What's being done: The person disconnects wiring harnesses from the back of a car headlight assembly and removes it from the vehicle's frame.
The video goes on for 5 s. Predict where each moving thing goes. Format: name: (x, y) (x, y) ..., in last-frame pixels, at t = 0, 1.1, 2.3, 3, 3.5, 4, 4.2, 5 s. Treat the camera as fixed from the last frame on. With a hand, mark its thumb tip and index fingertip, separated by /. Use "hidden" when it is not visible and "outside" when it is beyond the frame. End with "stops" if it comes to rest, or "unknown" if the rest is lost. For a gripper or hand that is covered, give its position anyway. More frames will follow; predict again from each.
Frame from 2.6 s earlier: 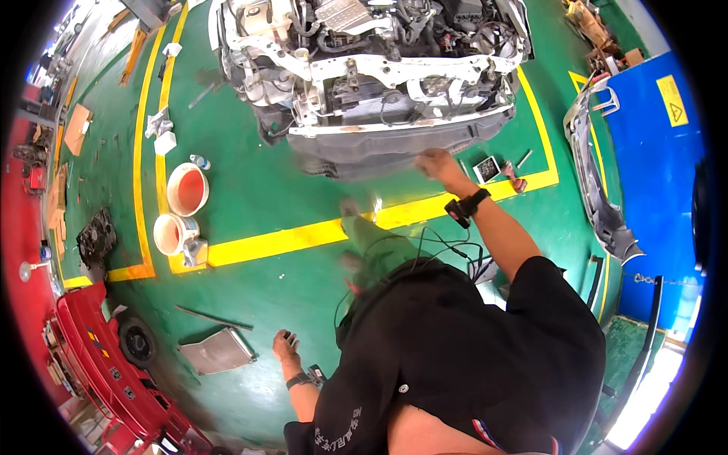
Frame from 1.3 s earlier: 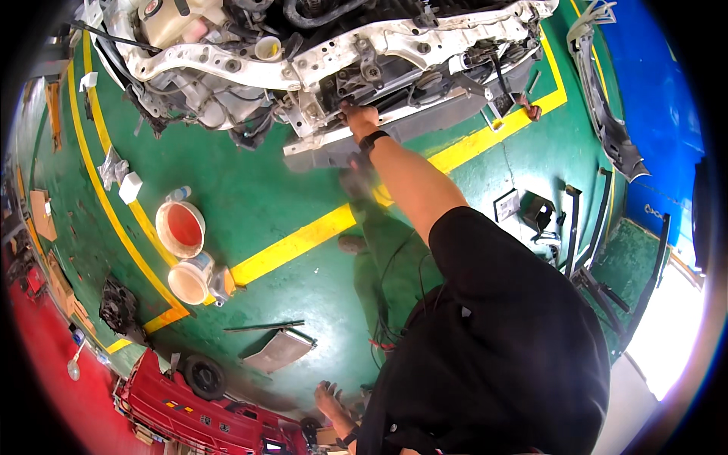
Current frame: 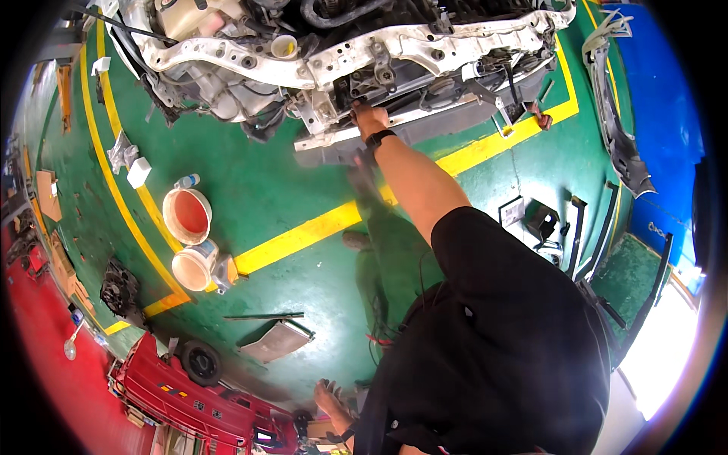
left hand: (318, 382)/(323, 379) (249, 320)/(254, 321) (268, 325)/(272, 326) (306, 355)/(308, 353) (306, 354)/(307, 351) (299, 347)/(302, 345) (294, 344)/(297, 342) (288, 339)/(291, 337)
right hand: (355, 104)/(357, 109) (570, 248)/(569, 252) (572, 315)/(570, 322) (596, 281)/(595, 288) (598, 280)/(597, 284) (596, 294)/(594, 297) (591, 298)/(590, 301) (579, 303)/(578, 306)

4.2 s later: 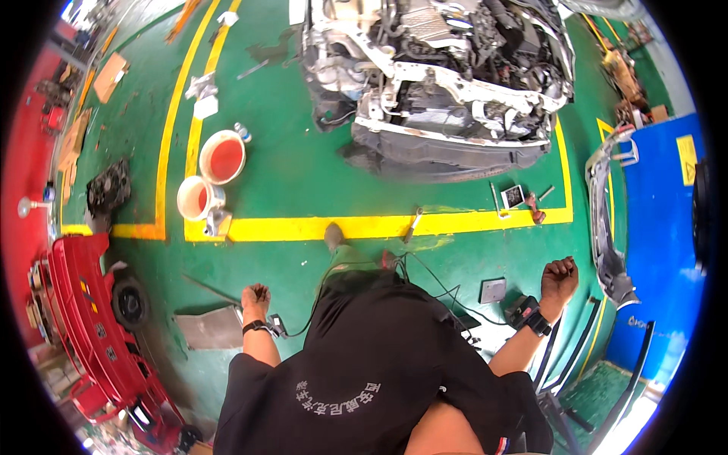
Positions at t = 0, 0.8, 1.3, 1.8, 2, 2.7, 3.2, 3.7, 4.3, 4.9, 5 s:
left hand: (254, 285)/(258, 284) (252, 276)/(256, 275) (252, 270)/(257, 270) (249, 266)/(252, 266) (249, 266)/(251, 265) (253, 258)/(257, 260) (271, 241)/(273, 244) (372, 143)/(369, 146) (487, 91)/(481, 90) (475, 78)/(462, 79) (475, 79)/(463, 81)
right hand: (573, 258)/(572, 260) (562, 266)/(561, 267) (561, 262)/(560, 264) (555, 267)/(553, 267) (554, 271)/(553, 271) (556, 283)/(554, 283) (558, 296)/(557, 295) (562, 281)/(562, 280) (555, 196)/(550, 196) (516, 137)/(519, 136) (515, 135)/(519, 132)

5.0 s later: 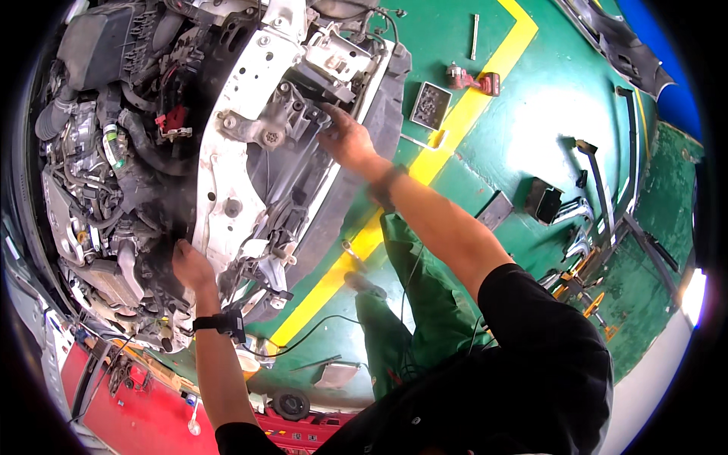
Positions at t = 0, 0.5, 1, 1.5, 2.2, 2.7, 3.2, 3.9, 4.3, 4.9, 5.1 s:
left hand: (179, 239)/(185, 239) (179, 243)/(189, 246) (181, 244)/(186, 248) (180, 247)/(184, 250) (183, 243)/(189, 242) (183, 239)/(190, 240) (186, 238)/(194, 242) (187, 240)/(194, 241) (197, 225)/(204, 231) (227, 337)/(221, 337) (228, 323)/(224, 322)
right hand: (323, 137)/(326, 105) (323, 130)/(325, 106) (327, 126)/(325, 107) (324, 127)/(323, 105) (325, 134)/(331, 107) (289, 152)/(316, 89) (287, 149)/(314, 89) (284, 149)/(318, 88) (296, 138)/(327, 92) (211, 305)/(205, 297) (174, 309)/(166, 302)

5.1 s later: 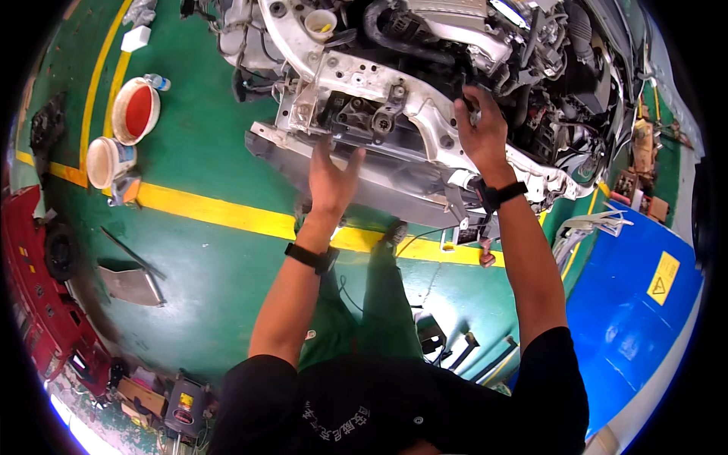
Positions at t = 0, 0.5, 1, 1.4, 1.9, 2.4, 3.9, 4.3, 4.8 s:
left hand: (358, 150)/(331, 136) (365, 121)/(328, 109) (358, 122)/(323, 117) (363, 125)/(326, 122) (353, 120)/(331, 126) (347, 121)/(332, 127) (350, 123)/(333, 129) (353, 126)/(333, 125) (340, 137)/(330, 127)
right hand: (462, 103)/(470, 94) (444, 106)/(445, 94) stops

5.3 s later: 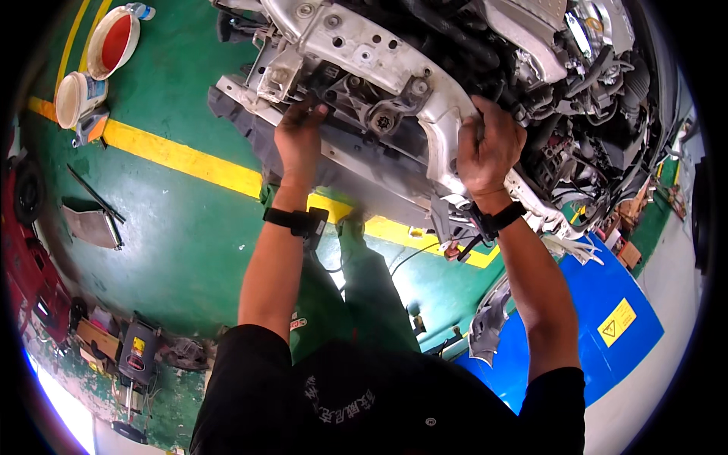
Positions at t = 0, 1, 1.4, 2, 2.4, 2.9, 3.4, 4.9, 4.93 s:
left hand: (322, 107)/(314, 100) (290, 160)/(282, 150) (318, 163)/(310, 152) (290, 167)/(287, 154) (295, 179)/(291, 164) (255, 215)/(251, 199) (131, 281)/(140, 277) (110, 242)/(114, 235) (113, 242)/(117, 235)
right hand: (467, 121)/(473, 100) (474, 120)/(477, 98) (485, 119)/(485, 99) (488, 122)/(491, 104) (488, 123)/(490, 108) (476, 113)/(476, 97) (490, 208)/(495, 194) (445, 310)/(442, 302) (441, 320)/(438, 311)

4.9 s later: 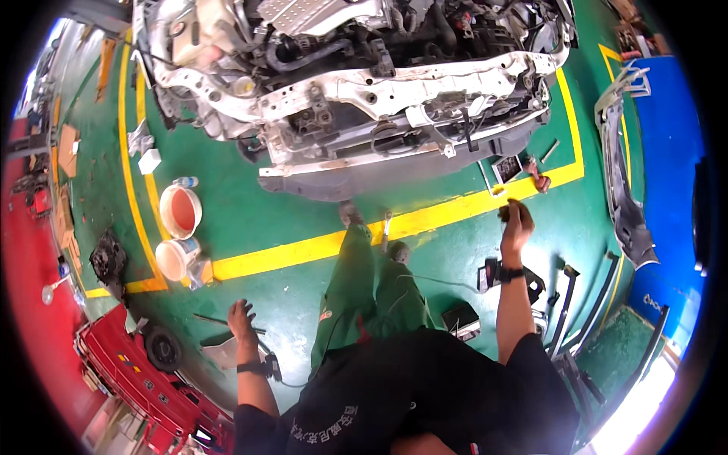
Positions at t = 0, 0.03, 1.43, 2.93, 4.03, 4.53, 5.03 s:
small dark fastener: (504, 213) (504, 220) (511, 389) (490, 423) (485, 428) hidden hidden
left hand: (239, 301)/(242, 300) (241, 299)/(244, 298) (254, 361)/(257, 357) (285, 386)/(286, 387) (293, 384)/(294, 388) (276, 358)/(276, 362) (256, 322)/(258, 325)
right hand: (514, 202)/(508, 199) (516, 212)/(510, 208) (518, 391)/(514, 384) (500, 426)/(498, 419) (494, 430)/(490, 425) (454, 442)/(458, 437) (436, 446)/(439, 440)

